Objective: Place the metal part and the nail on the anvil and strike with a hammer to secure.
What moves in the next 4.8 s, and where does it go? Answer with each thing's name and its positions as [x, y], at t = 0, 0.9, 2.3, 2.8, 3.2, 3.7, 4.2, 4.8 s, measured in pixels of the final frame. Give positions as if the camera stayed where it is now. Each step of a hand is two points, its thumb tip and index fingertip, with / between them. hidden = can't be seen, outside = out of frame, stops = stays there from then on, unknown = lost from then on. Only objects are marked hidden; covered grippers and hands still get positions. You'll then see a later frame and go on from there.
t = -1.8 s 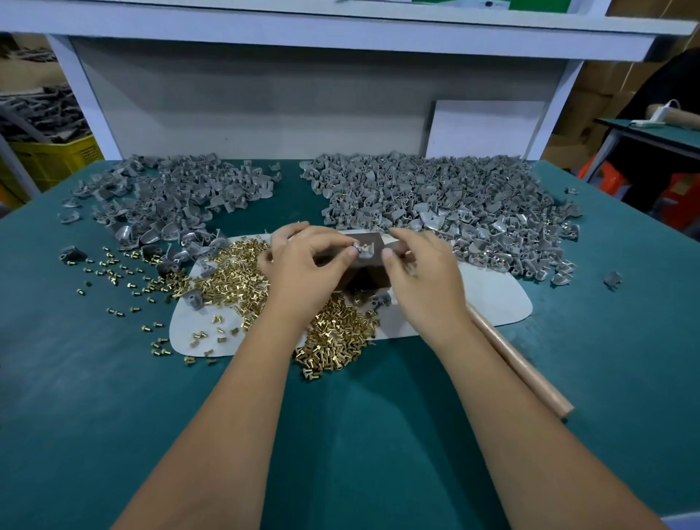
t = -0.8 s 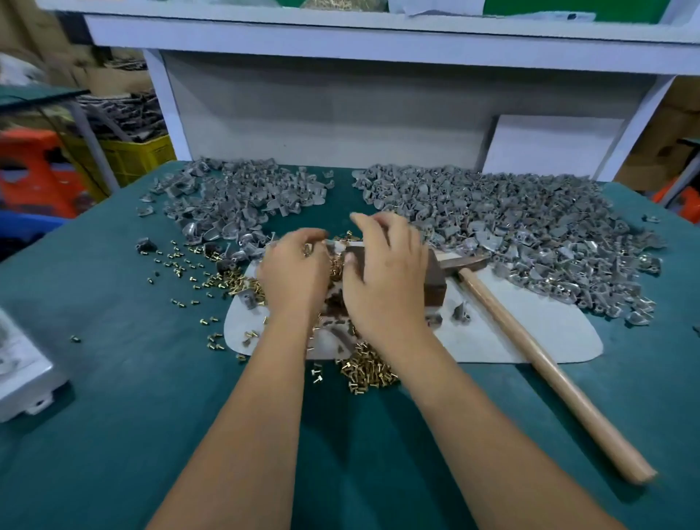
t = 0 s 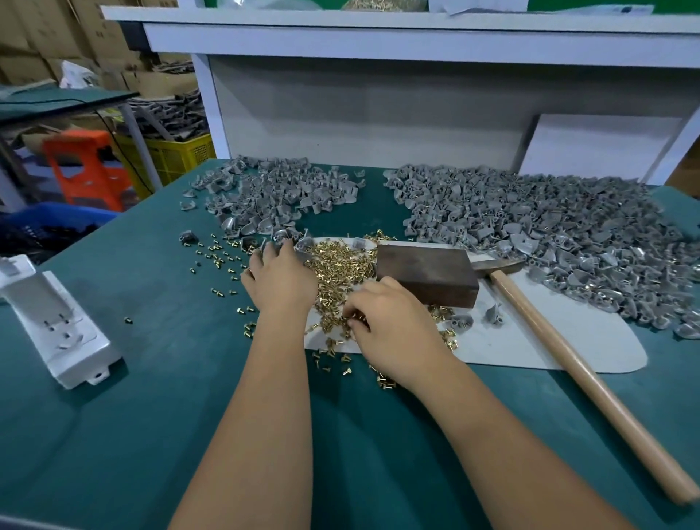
small grey metal part: hidden [378, 236] [435, 269] [428, 268] [428, 266] [429, 266] [429, 266] [435, 268]
left hand: [293, 267]/[287, 237] [380, 232]/[383, 214] [426, 264]/[433, 262] stops
right hand: [353, 314]/[342, 310] [408, 255]/[405, 255] [449, 253]/[440, 245] [435, 257]/[432, 262] [433, 260]/[429, 265] [433, 262]/[429, 262] [434, 261]/[429, 265] [449, 249]/[437, 252]

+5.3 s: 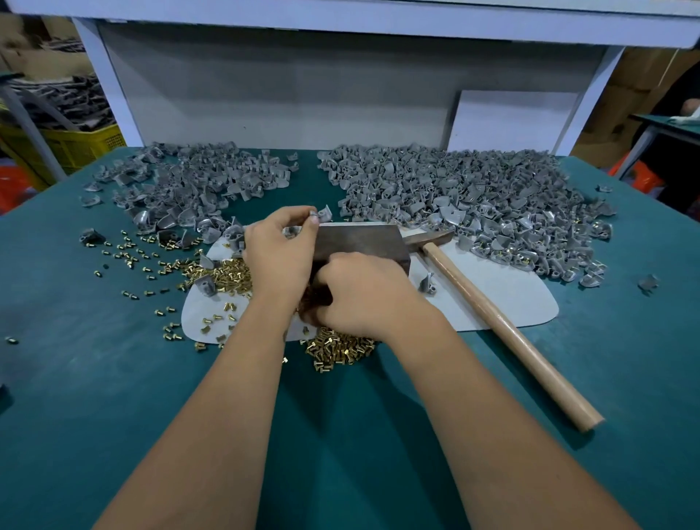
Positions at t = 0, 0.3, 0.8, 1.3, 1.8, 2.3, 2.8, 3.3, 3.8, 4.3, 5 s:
small grey metal part: [323, 215] [329, 220] [330, 219] [349, 229] [353, 242] stops
left hand: [312, 212]/[315, 205] [317, 219]/[320, 212] [317, 218]/[321, 212] [340, 224]/[343, 221] [352, 239]/[353, 237] [355, 239]/[355, 238] [355, 238]/[356, 237] [354, 237]/[356, 237] [353, 238]/[356, 239] [349, 235]/[352, 236] [352, 237]/[353, 229]
right hand: [304, 302]/[317, 290] [327, 294]/[320, 289] [332, 275]/[327, 274] [384, 220]/[378, 221] [355, 239]/[352, 238] [359, 237]/[354, 241] [360, 235]/[357, 241] [358, 235]/[357, 239] [360, 234]/[356, 240] [371, 217]/[360, 236] [354, 233]/[351, 240]

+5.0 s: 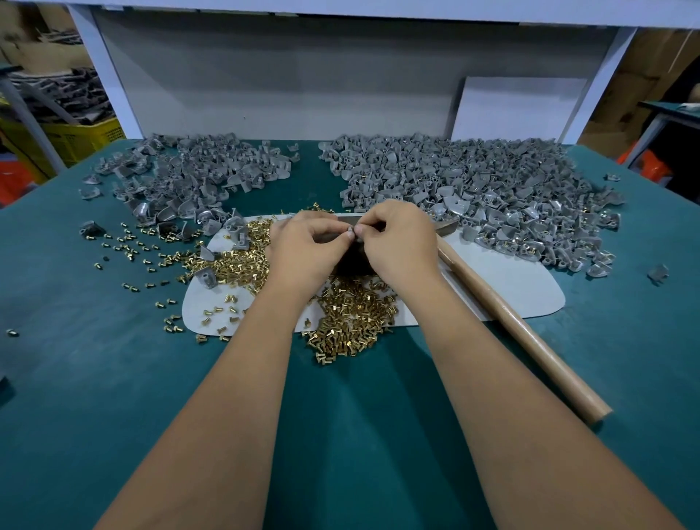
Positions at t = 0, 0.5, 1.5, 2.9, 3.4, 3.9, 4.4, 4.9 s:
right hand: [356, 223]/[353, 230] [363, 225]/[357, 234] [359, 215]/[356, 228] [361, 223]/[359, 233] [361, 224]/[358, 232] [359, 223]/[356, 233] [365, 211]/[360, 236] [374, 204]/[369, 230]

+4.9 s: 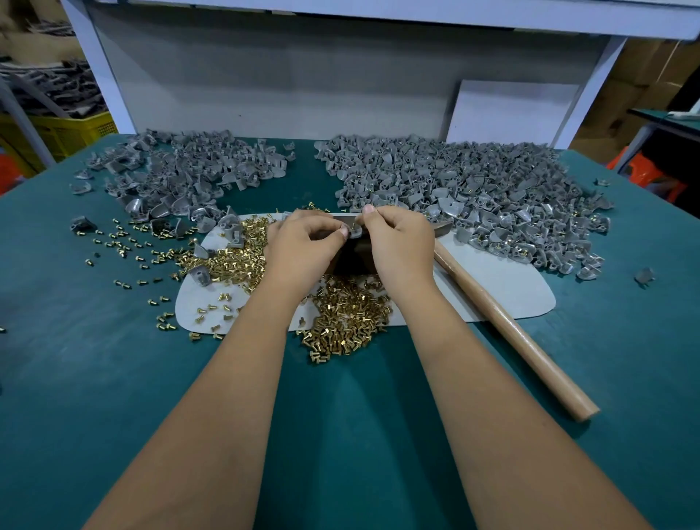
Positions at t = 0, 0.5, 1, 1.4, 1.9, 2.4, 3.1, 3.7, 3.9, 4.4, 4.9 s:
hammer with wooden handle: [492, 309] [488, 301] [498, 290] [473, 256] [468, 264] [480, 229] [470, 263] [469, 258] [467, 252] [490, 281] [492, 300]
right hand: [370, 204]/[365, 230] [448, 244]/[468, 248] [452, 257]/[469, 240] [419, 229]/[404, 169] [415, 231]/[395, 166] [433, 201]/[412, 135] [420, 232]/[402, 170] [416, 231]/[386, 169] [420, 222]/[402, 164] [460, 248]/[464, 236] [432, 233]/[433, 213]

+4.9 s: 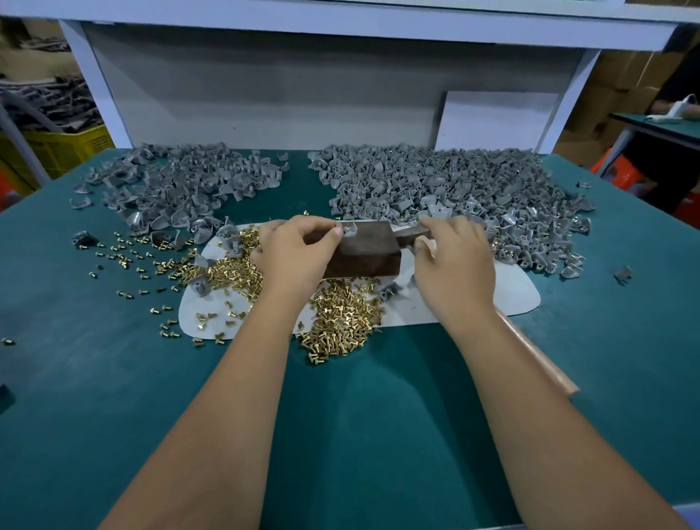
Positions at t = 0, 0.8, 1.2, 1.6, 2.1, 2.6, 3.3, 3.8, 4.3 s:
small grey metal part: hidden hidden hidden hidden [325, 241] [350, 240] [342, 238] [333, 236] [332, 236]
left hand: [341, 224]/[343, 227] [338, 233]/[352, 227] [243, 252]/[249, 224] [239, 263]/[255, 243] [303, 236]/[325, 222] [314, 235]/[332, 215] [330, 238]/[339, 224] [323, 236]/[332, 225] [319, 236]/[330, 223]
right hand: [422, 238]/[422, 218] [392, 213]/[431, 167] [295, 270]/[281, 257] [298, 289]/[281, 284] [329, 240]/[322, 234] [375, 221]/[358, 219] [335, 281]/[333, 276] [329, 279]/[324, 277] [324, 279]/[321, 276]

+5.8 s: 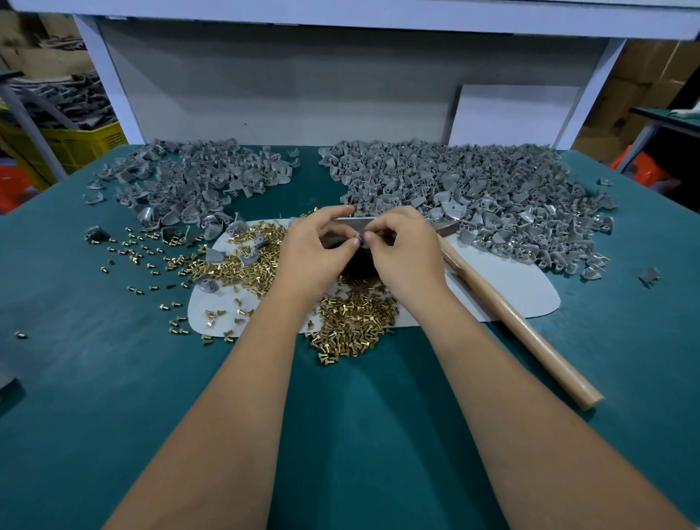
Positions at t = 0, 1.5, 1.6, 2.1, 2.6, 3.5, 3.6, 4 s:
left hand: [356, 240]/[353, 207] [355, 240]/[359, 215] [356, 241]/[359, 216] [355, 242]/[359, 219] [355, 235]/[359, 216] [354, 236]/[359, 226] [355, 236]/[357, 222] [354, 234]/[355, 232]
right hand: [365, 232]/[360, 235] [364, 232]/[359, 233] [364, 232]/[360, 234] [365, 233]/[361, 239] [384, 212]/[374, 199] [383, 217]/[378, 202] [404, 222]/[404, 205] [461, 272]/[472, 260]

